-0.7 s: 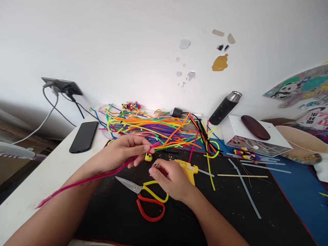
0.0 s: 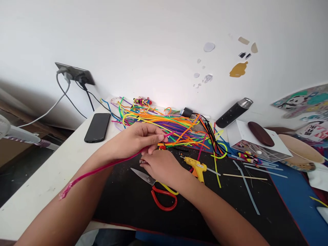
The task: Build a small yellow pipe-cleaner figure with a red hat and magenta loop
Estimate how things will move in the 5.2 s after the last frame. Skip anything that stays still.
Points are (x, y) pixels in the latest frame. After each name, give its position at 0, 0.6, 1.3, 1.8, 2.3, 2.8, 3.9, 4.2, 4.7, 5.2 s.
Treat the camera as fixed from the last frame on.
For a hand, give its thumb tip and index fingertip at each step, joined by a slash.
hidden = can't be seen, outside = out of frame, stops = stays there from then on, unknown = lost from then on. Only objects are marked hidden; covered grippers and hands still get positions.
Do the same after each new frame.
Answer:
long magenta pipe cleaner: (110, 164) (116, 164) (132, 168) (133, 169) (132, 169) (130, 173) (142, 173) (143, 173) (148, 174) (150, 173)
pink lighter: (142, 162) (145, 154) stops
left hand: (170, 141)/(158, 147) (168, 142)/(162, 149) (175, 153)/(170, 158) (176, 153)/(170, 158) (176, 153)/(170, 158) (176, 154)/(171, 158) (178, 154)/(171, 158) (179, 156)/(172, 160) (181, 157)/(174, 161) (184, 157)/(173, 162)
right hand: (141, 163)/(144, 162) (169, 143)/(168, 148) (185, 145)/(181, 150) (183, 148)/(179, 151) (182, 149)/(180, 152) (181, 150)/(179, 154) (181, 151)/(178, 155) (179, 152)/(177, 156) stops

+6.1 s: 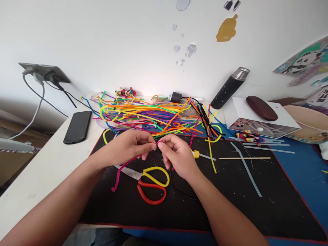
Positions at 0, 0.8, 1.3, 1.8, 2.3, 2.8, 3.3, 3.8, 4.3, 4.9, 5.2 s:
long magenta pipe cleaner: (122, 167) (117, 169) (99, 158) (74, 158) (73, 160) (86, 159) (115, 162) (115, 164) (114, 162) (152, 141) (154, 142)
pink lighter: hidden hidden (126, 148) (121, 152) (118, 149) (137, 155) (150, 153) (154, 162) (155, 147) (158, 150) (160, 146)
left hand: (160, 148)/(153, 153) (158, 146)/(151, 152) (140, 125)/(134, 133) (120, 119)/(112, 130) (120, 120)/(115, 131) (132, 124)/(124, 135) (149, 138)/(147, 143) (154, 143)/(150, 150) (149, 133)/(143, 140) (152, 141)/(149, 147) (153, 142)/(149, 147)
right hand: (157, 142)/(160, 145) (156, 142)/(159, 146) (139, 159)/(139, 160) (124, 153)/(128, 151) (123, 148)/(126, 147) (133, 151)/(137, 155) (146, 148)/(149, 152) (152, 147)/(142, 165) (147, 149)/(154, 154) (155, 141)/(159, 156) (150, 144)/(162, 157)

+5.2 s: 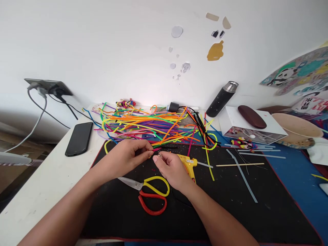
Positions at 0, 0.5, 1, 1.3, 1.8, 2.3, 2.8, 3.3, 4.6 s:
long magenta pipe cleaner: (154, 153) (156, 153) (156, 154) (157, 153) (156, 154) (104, 158) (104, 149) (101, 146) (136, 134)
left hand: (153, 153)/(150, 158) (155, 155)/(151, 160) (154, 155)/(151, 160) (155, 155)/(151, 160) (155, 156)/(151, 161) (152, 152)/(152, 155) (153, 150)/(152, 152) (151, 152)/(152, 155) (133, 135)/(134, 137)
right hand: (151, 156)/(162, 167) (153, 156)/(162, 167) (153, 157)/(162, 166) (155, 155)/(163, 164) (151, 158)/(160, 167) (152, 156)/(162, 164) (153, 154)/(162, 164) (152, 154)/(162, 164) (125, 185)/(129, 184)

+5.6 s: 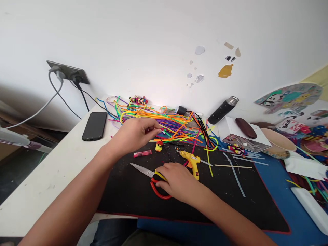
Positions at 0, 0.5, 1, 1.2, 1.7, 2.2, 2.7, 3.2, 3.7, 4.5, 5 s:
long magenta pipe cleaner: (161, 131) hidden hidden hidden (166, 136) (164, 130) (163, 128) (165, 127) (165, 131) (165, 135) (165, 135)
scissors with red and yellow handles: (155, 177) (151, 179) (152, 199) (157, 193) (181, 155) (178, 147) (178, 149) (172, 155) (173, 154) (170, 157) (170, 157)
left hand: (159, 130)/(156, 134) (164, 135)/(160, 139) (165, 137)/(161, 140) (165, 136)/(161, 139) (165, 136)/(161, 139) (162, 130)/(159, 133) (162, 128)/(158, 131) (163, 129)/(160, 132) (163, 132)/(160, 136) (163, 135)/(159, 139) (164, 136)/(159, 139)
right hand: (155, 183)/(156, 174) (157, 189)/(154, 182) (154, 210)/(150, 191) (157, 199)/(153, 189) (188, 151)/(180, 157) (182, 144)/(172, 141) (192, 146)/(172, 144) (179, 155)/(165, 148) (176, 153)/(167, 148) (169, 153)/(164, 148) (168, 153)/(164, 149)

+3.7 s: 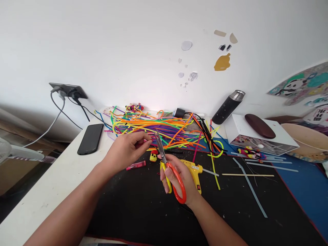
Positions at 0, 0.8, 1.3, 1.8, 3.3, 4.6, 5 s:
long magenta pipe cleaner: (154, 141) (154, 144) (155, 145) (153, 145) (112, 170) stops
scissors with red and yellow handles: (167, 166) (166, 168) (166, 168) (166, 168) (172, 196) (172, 193) (172, 193)
left hand: (151, 142)/(149, 146) (152, 145)/(149, 149) (153, 146)/(150, 149) (152, 146)/(149, 149) (152, 172)/(151, 177) stops
right hand: (164, 167)/(158, 159) (160, 166)/(157, 159) (158, 167)/(156, 160) (158, 166)/(155, 160) (174, 197)/(163, 189) (175, 194)/(163, 186) (174, 194)/(163, 187)

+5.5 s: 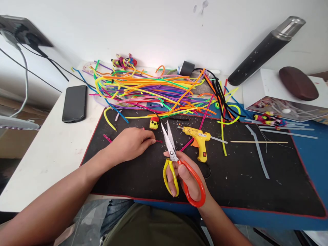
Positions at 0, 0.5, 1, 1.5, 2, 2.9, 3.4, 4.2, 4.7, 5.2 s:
long magenta pipe cleaner: (108, 139) (140, 125) (103, 143) (102, 136) (109, 145) (100, 153) stops
scissors with red and yellow handles: (176, 163) (173, 165) (141, 180) (137, 164) (135, 167) (141, 172) stops
left hand: (154, 139)/(152, 144) (138, 127)/(135, 133) (127, 116)/(128, 117) (125, 104)/(128, 105) (140, 117)/(141, 110) (158, 140)/(158, 141) (159, 139)/(159, 143) (159, 140)/(156, 143) (160, 147)/(158, 150) (158, 145)/(157, 148)
right hand: (179, 165)/(165, 156) (174, 168)/(162, 157) (131, 192)/(136, 172) (135, 173)/(139, 160) (139, 177)/(136, 161) (138, 179)/(141, 167) (148, 176)/(149, 173) (166, 148)/(162, 147) (164, 149)/(162, 151) (164, 147)/(164, 151)

